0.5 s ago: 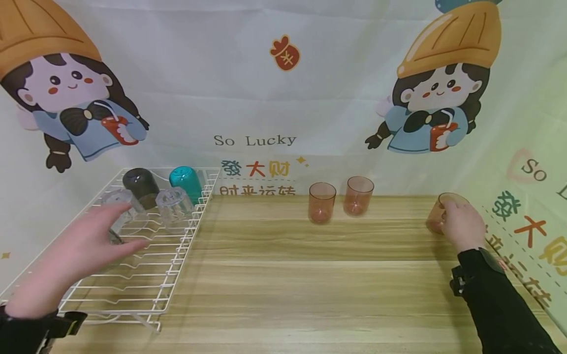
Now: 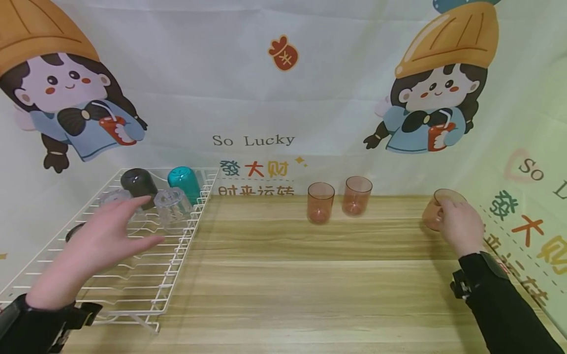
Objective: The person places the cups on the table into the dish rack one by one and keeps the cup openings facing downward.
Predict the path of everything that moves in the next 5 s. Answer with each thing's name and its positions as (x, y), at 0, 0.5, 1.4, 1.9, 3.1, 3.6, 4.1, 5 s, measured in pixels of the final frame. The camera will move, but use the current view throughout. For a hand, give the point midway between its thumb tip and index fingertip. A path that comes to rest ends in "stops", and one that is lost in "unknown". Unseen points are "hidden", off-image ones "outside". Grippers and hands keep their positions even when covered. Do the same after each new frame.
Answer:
translucent pink cup: (439, 210) (429, 209) (404, 208) (387, 207) (343, 207) (324, 206) (313, 206) (303, 208)
left hand: (161, 216) (176, 211) (194, 206) (205, 206) (244, 208) (255, 210) (267, 207) (281, 210)
right hand: (417, 207) (412, 206) (389, 208) (376, 206) (343, 207) (330, 209) (322, 211) (316, 216)

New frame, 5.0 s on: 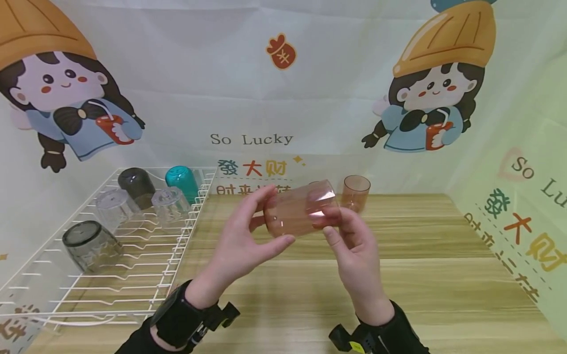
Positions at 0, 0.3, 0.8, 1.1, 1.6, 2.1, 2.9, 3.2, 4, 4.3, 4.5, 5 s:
translucent pink cup: (300, 208) (301, 208) (300, 208) (298, 207) (290, 204) (279, 201) (255, 200) (238, 195) (210, 191) (199, 190) (192, 191) (174, 197)
left hand: (279, 210) (280, 209) (279, 209) (277, 208) (268, 206) (259, 202) (236, 198) (221, 194) (195, 190) (186, 188) (179, 189) (164, 194)
right hand: (314, 216) (314, 216) (314, 217) (316, 215) (318, 215) (320, 215) (325, 215) (326, 214) (325, 215) (325, 215) (325, 215) (327, 220)

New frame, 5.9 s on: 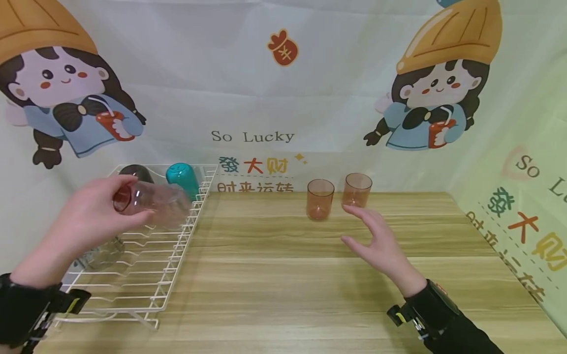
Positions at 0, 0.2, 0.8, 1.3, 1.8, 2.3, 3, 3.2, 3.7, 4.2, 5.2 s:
translucent pink cup: (153, 204) (151, 208) (147, 220) (151, 231) (155, 237) stops
left hand: (151, 199) (150, 204) (145, 220) (148, 224) (163, 231) (168, 231) (168, 222) (163, 215) (161, 208) (162, 205) (174, 202)
right hand: (333, 219) (333, 219) (334, 220) (336, 219) (341, 213) (342, 210) (339, 208) (338, 207) (342, 202) (346, 196) (345, 188)

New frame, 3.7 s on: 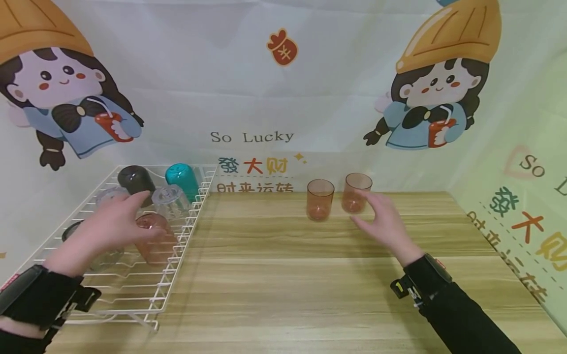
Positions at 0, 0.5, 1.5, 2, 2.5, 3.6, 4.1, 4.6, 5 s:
translucent pink cup: (356, 193) (356, 193) (356, 193) (356, 193) (356, 193) (355, 192) (359, 193) (365, 195) (368, 198)
left hand: (161, 209) (161, 206) (173, 203) (188, 206) (204, 213) (231, 223) (238, 227) (245, 223) (248, 222)
right hand: (342, 202) (346, 196) (345, 188) (345, 187) (343, 188) (339, 190) (344, 195) (348, 198) (356, 200)

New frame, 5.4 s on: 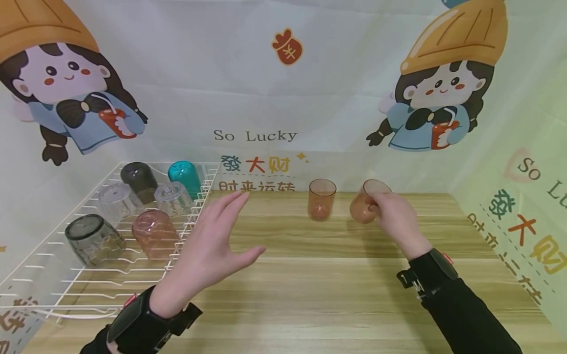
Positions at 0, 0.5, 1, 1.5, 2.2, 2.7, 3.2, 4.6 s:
translucent pink cup: (369, 201) (363, 203) (347, 201) (329, 196) (318, 195) (310, 199) (304, 204) (291, 204)
left hand: (251, 218) (252, 213) (257, 212) (263, 211) (268, 206) (274, 204) (281, 205) (269, 203)
right hand: (357, 203) (354, 206) (341, 205) (330, 203) (325, 204) (321, 209) (317, 214) (321, 211)

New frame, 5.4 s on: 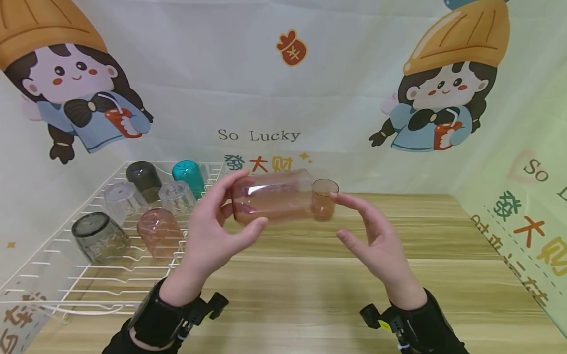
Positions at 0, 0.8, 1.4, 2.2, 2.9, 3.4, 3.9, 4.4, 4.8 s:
translucent pink cup: (273, 198) (253, 195) (234, 197) (201, 202) (174, 209) (146, 215) (114, 229) (91, 244) (79, 256)
left hand: (253, 195) (234, 193) (218, 193) (187, 199) (163, 206) (140, 209) (109, 220) (91, 232) (83, 242)

